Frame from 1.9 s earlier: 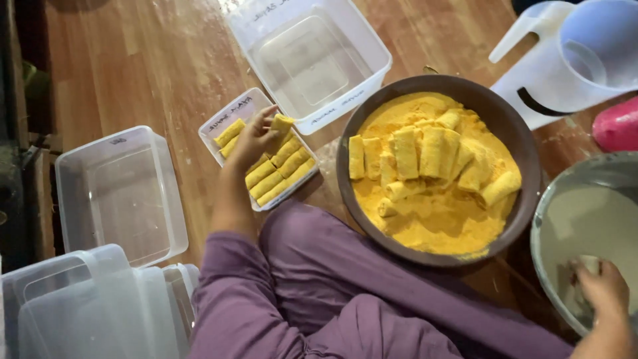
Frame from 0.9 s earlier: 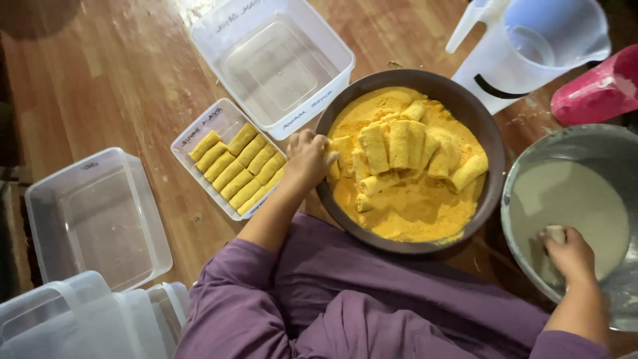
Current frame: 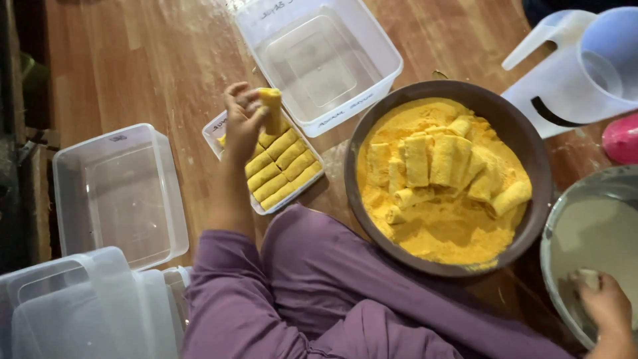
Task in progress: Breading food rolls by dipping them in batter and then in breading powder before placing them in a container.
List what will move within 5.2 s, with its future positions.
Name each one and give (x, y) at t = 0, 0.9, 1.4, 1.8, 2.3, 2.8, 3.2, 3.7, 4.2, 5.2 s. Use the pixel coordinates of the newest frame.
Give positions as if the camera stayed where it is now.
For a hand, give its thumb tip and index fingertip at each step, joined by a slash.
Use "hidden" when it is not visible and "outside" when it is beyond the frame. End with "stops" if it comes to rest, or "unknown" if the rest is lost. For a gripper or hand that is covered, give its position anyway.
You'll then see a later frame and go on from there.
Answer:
pale unbreaded roll: (587, 280) (581, 279) (588, 279) (587, 275) (582, 279) (585, 286) (582, 282) (580, 277) (601, 296) (592, 289)
yellow breaded roll: (378, 165) (378, 165) (386, 158) (379, 154) (363, 144) (261, 103) (266, 107) (271, 106) hidden hidden
yellow breaded roll: (417, 161) (417, 161) (417, 161) (417, 161) (417, 161) (417, 161) (417, 161) (417, 161) (429, 169) (424, 181)
left hand: (268, 110)/(250, 89) (267, 122)/(272, 110) (395, 159)/(381, 158) (382, 150)/(382, 138) (360, 146)/(357, 121) (255, 107)/(260, 102) (265, 119)/(266, 103) (272, 102)/(266, 95) (431, 179)/(424, 165) (414, 176)/(425, 165)
right hand: (573, 273)/(590, 279) (568, 271)/(586, 276) (573, 274)/(584, 274) (573, 271)/(587, 271) (568, 274)/(582, 276) (571, 280)/(580, 283) (566, 275)/(584, 281) (568, 272)/(585, 275) (585, 290)/(600, 291) (579, 287)/(590, 282)

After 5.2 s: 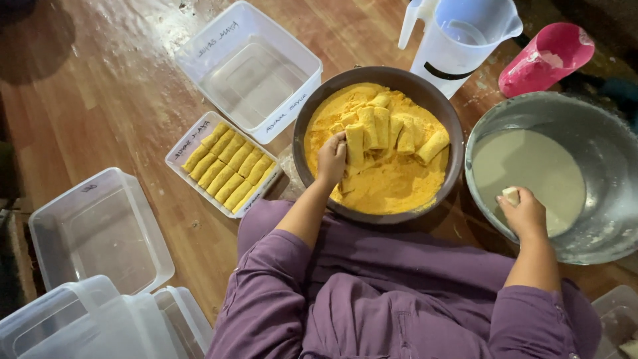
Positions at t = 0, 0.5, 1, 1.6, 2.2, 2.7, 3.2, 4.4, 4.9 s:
pale unbreaded roll: (511, 196) (507, 198) (505, 199) (507, 201) (503, 197) (503, 199) (504, 200) (502, 198) (498, 195)
yellow breaded roll: (355, 146) (354, 144) (340, 138) (244, 192) (236, 195) stops
yellow breaded roll: hidden hidden hidden (340, 143) (338, 139) (325, 130) (262, 133) (229, 189) (229, 189)
left hand: (342, 141)/(351, 131) (344, 132)/(350, 136) (339, 149)/(332, 122) (240, 201)/(242, 193) (337, 133)/(331, 146) (322, 129)/(314, 118) (268, 145)/(260, 129) (340, 145)/(325, 160) (337, 147)/(328, 130)
right hand: (501, 198)/(510, 193) (496, 198)/(506, 194) (496, 202)/(507, 196) (496, 204)/(509, 201) (492, 198)/(502, 196) (491, 198)/(502, 201) (493, 201)/(505, 201) (490, 199)/(502, 198) (487, 196)/(497, 196)

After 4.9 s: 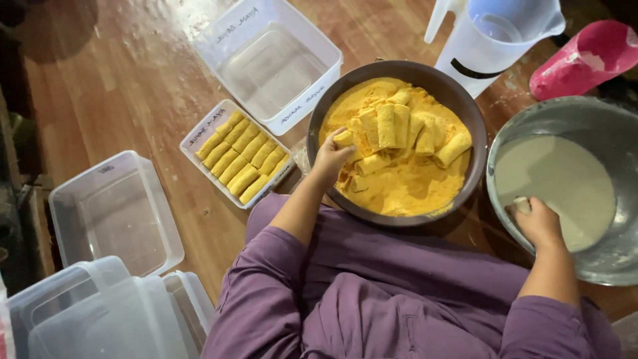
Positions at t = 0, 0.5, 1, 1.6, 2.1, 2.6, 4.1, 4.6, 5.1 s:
yellow breaded roll: (344, 141) (261, 131) (235, 171) stops
yellow breaded roll: (372, 164) (372, 164) (372, 164) (374, 161) (346, 141) (222, 144) (222, 165) stops
yellow breaded roll: (363, 182) (363, 182) (363, 182) (363, 182) (363, 182) (363, 182) (361, 161) (313, 131) (217, 156)
left hand: (355, 146)/(346, 128) (269, 141)/(263, 125) (243, 174)/(235, 166) (369, 169)/(355, 172) (349, 144)/(344, 133) (224, 141)/(220, 143) (363, 167)/(369, 153) (314, 135)/(309, 121) (223, 160)/(220, 155)
right hand: (510, 205)/(520, 206) (510, 210)/(525, 219) (514, 210)/(528, 218) (513, 210)/(526, 211) (510, 208)/(522, 208) (510, 209)/(527, 218) (513, 204)/(523, 207) (508, 206)/(521, 210) (513, 210)/(528, 213)

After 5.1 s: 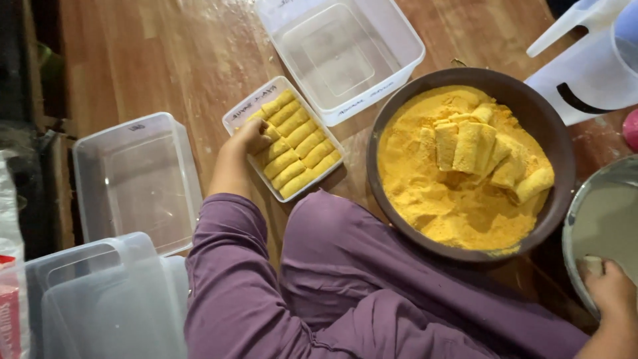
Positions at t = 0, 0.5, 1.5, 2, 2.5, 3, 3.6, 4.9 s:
yellow breaded roll: (447, 147) (447, 147) (284, 111) (253, 124) (256, 124) (256, 124) (256, 124) hidden
yellow breaded roll: (467, 147) (467, 147) (467, 147) (467, 147) (467, 147) (413, 184) (253, 99) (252, 120)
left hand: (270, 141)/(267, 133) (427, 134)/(421, 125) (282, 112)/(279, 94) (255, 124)/(256, 115) (326, 120)/(318, 118) (415, 197)/(426, 187) (252, 99)/(252, 96) (288, 105)/(282, 87)

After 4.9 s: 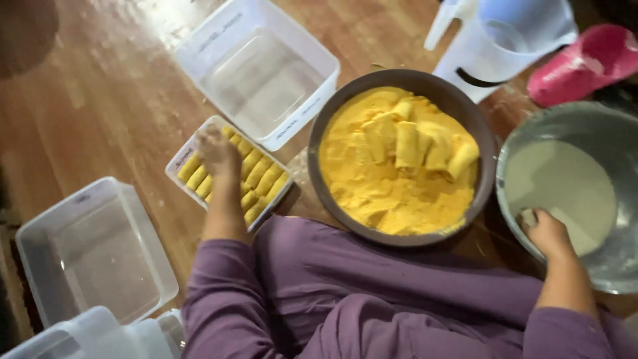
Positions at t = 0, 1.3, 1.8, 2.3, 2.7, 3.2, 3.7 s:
yellow breaded roll: (376, 142) (307, 154) (278, 181) (277, 188) stops
yellow breaded roll: (360, 148) (360, 148) (360, 148) (360, 148) (375, 144) (344, 147) (266, 170)
left hand: (224, 144)/(215, 129) (304, 156)/(294, 136) (274, 184)/(273, 171) (310, 160)/(314, 154) (379, 162)/(371, 147) (345, 156)/(337, 137) (268, 174)/(260, 165)

